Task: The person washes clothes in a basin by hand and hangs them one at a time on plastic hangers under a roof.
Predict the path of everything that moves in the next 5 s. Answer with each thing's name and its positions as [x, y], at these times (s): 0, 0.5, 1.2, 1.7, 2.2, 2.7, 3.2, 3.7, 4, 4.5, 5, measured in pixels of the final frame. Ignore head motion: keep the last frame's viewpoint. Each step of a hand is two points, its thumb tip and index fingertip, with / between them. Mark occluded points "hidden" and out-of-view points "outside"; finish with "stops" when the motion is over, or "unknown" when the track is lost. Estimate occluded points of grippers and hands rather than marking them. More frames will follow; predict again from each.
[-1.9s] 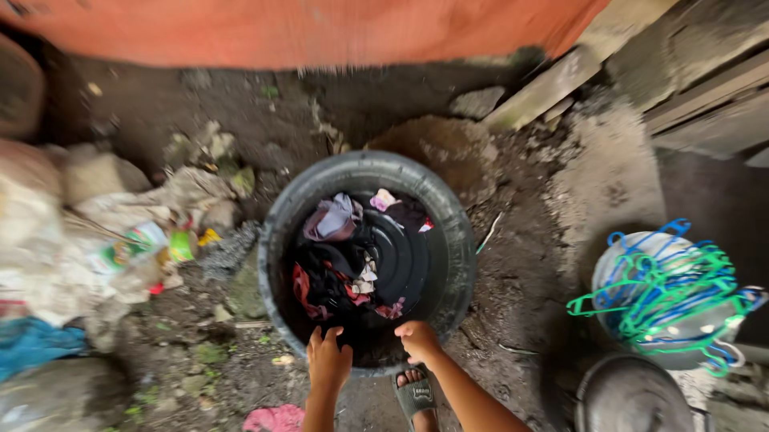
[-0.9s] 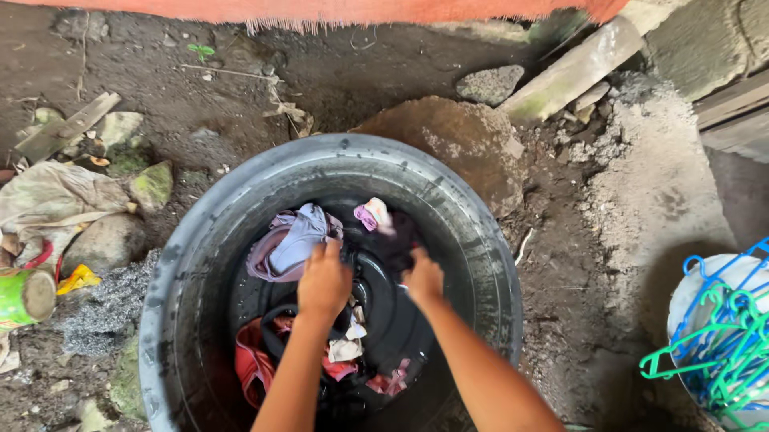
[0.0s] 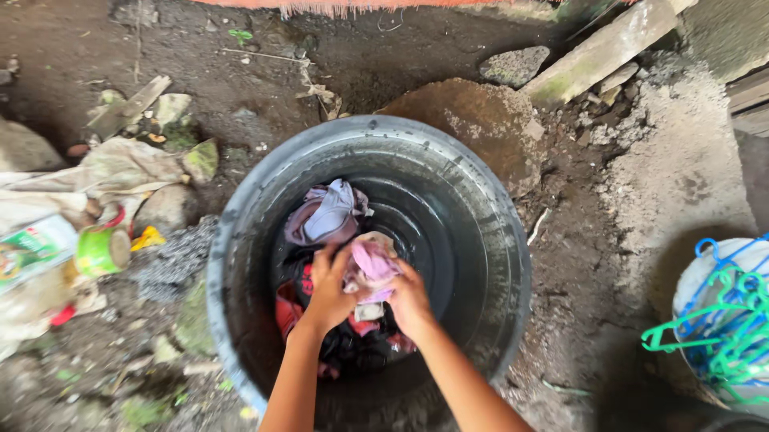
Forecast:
pink underwear: [370, 266] [328, 368] outside hidden hidden hidden hidden hidden hidden hidden hidden
left hand: [361, 276]/[351, 248] [371, 315]/[399, 309] [437, 397]/[465, 399] outside unknown
right hand: [387, 279]/[380, 261] [424, 364]/[415, 272] outside outside/[607, 412] unknown

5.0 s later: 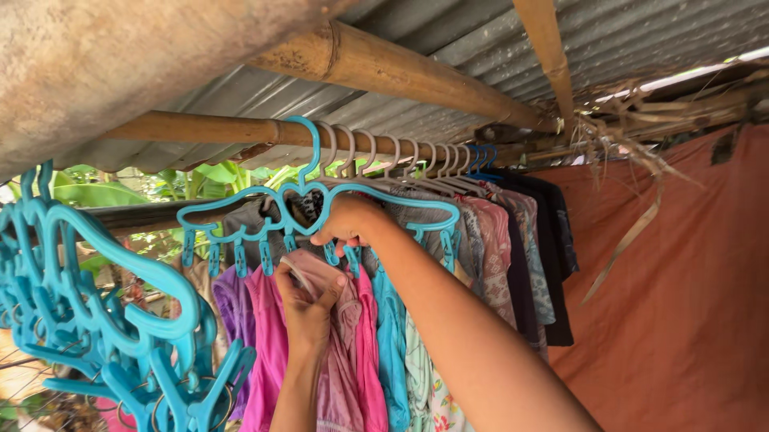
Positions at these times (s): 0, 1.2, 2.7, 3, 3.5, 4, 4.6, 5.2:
left hand: [342, 279]/[301, 254] [343, 284]/[308, 250] outside outside outside outside outside outside
right hand: [316, 246]/[338, 243] [325, 236]/[344, 235] outside outside outside outside outside outside

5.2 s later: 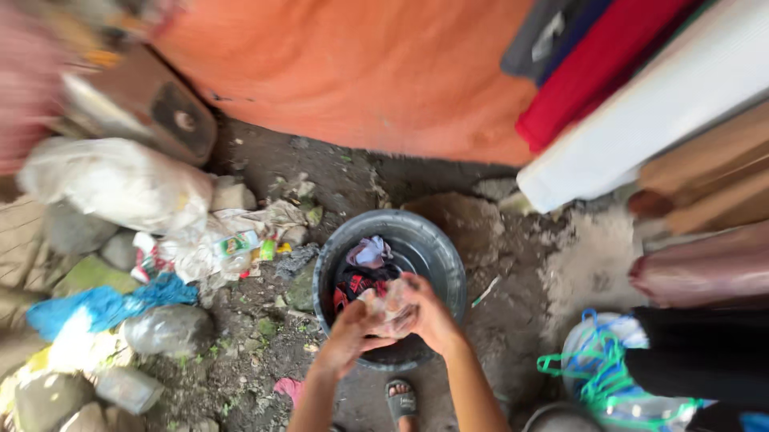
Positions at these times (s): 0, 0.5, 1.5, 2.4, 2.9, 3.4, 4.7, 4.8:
pale floral underwear: [390, 308] [247, 395] outside outside outside outside outside outside
left hand: [379, 310]/[383, 305] [231, 369]/[240, 367] outside outside outside outside outside outside
right hand: [411, 288]/[405, 277] [290, 328]/[275, 326] outside outside outside outside outside outside

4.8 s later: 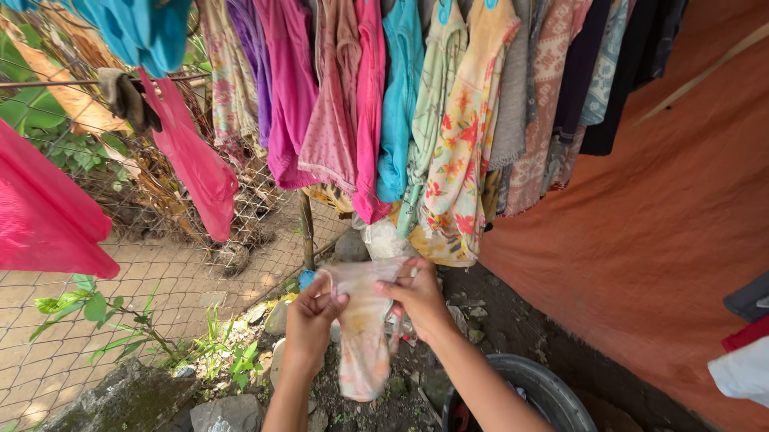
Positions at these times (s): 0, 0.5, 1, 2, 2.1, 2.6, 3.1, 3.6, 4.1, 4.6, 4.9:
pale floral underwear: [363, 324] [350, 306] [293, 136] outside outside outside outside outside [379, 60] stops
left hand: [344, 293]/[340, 278] [342, 265]/[331, 252] [297, 125]/[280, 116] outside [293, 3]/outside [283, 7]/outside [304, 4]/outside [276, 3]/outside outside [284, 42]/[262, 3] outside
right hand: [380, 283]/[402, 262] [354, 270]/[359, 261] [291, 35]/[293, 9] outside outside outside outside outside outside outside outside

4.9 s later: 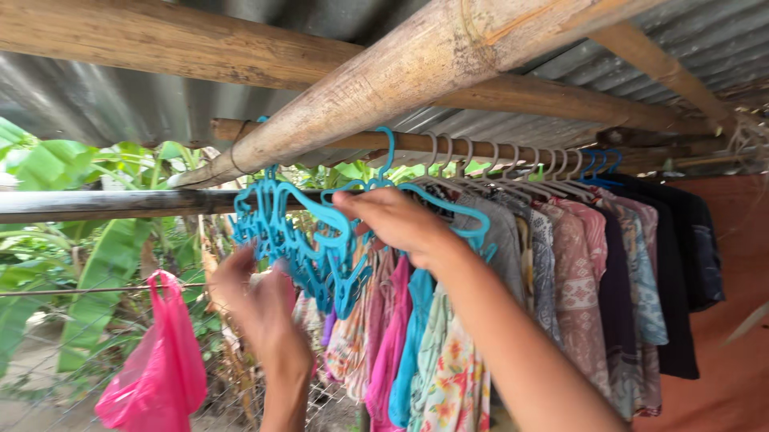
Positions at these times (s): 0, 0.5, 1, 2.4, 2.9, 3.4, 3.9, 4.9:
teal clip hanger: [310, 228] [326, 227] [336, 218] [348, 233] stops
left hand: [279, 272]/[252, 254] [363, 254]/[310, 197] [330, 233]/[321, 197] [412, 393]/[394, 350] outside outside outside outside
right hand: [339, 196]/[335, 213] [345, 206]/[340, 214] [353, 199]/[339, 212] [439, 328]/[453, 260] outside outside outside outside

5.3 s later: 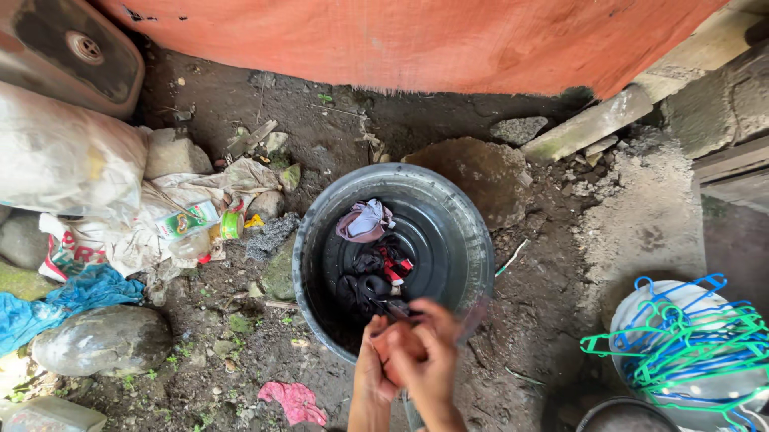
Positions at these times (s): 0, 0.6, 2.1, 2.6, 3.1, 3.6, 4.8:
red-orange bra: [399, 342] [418, 334] hidden hidden hidden hidden hidden
left hand: [373, 314]/[395, 315] [403, 331]/[412, 320] unknown
right hand: [394, 337]/[403, 330] [429, 317]/[425, 315] unknown

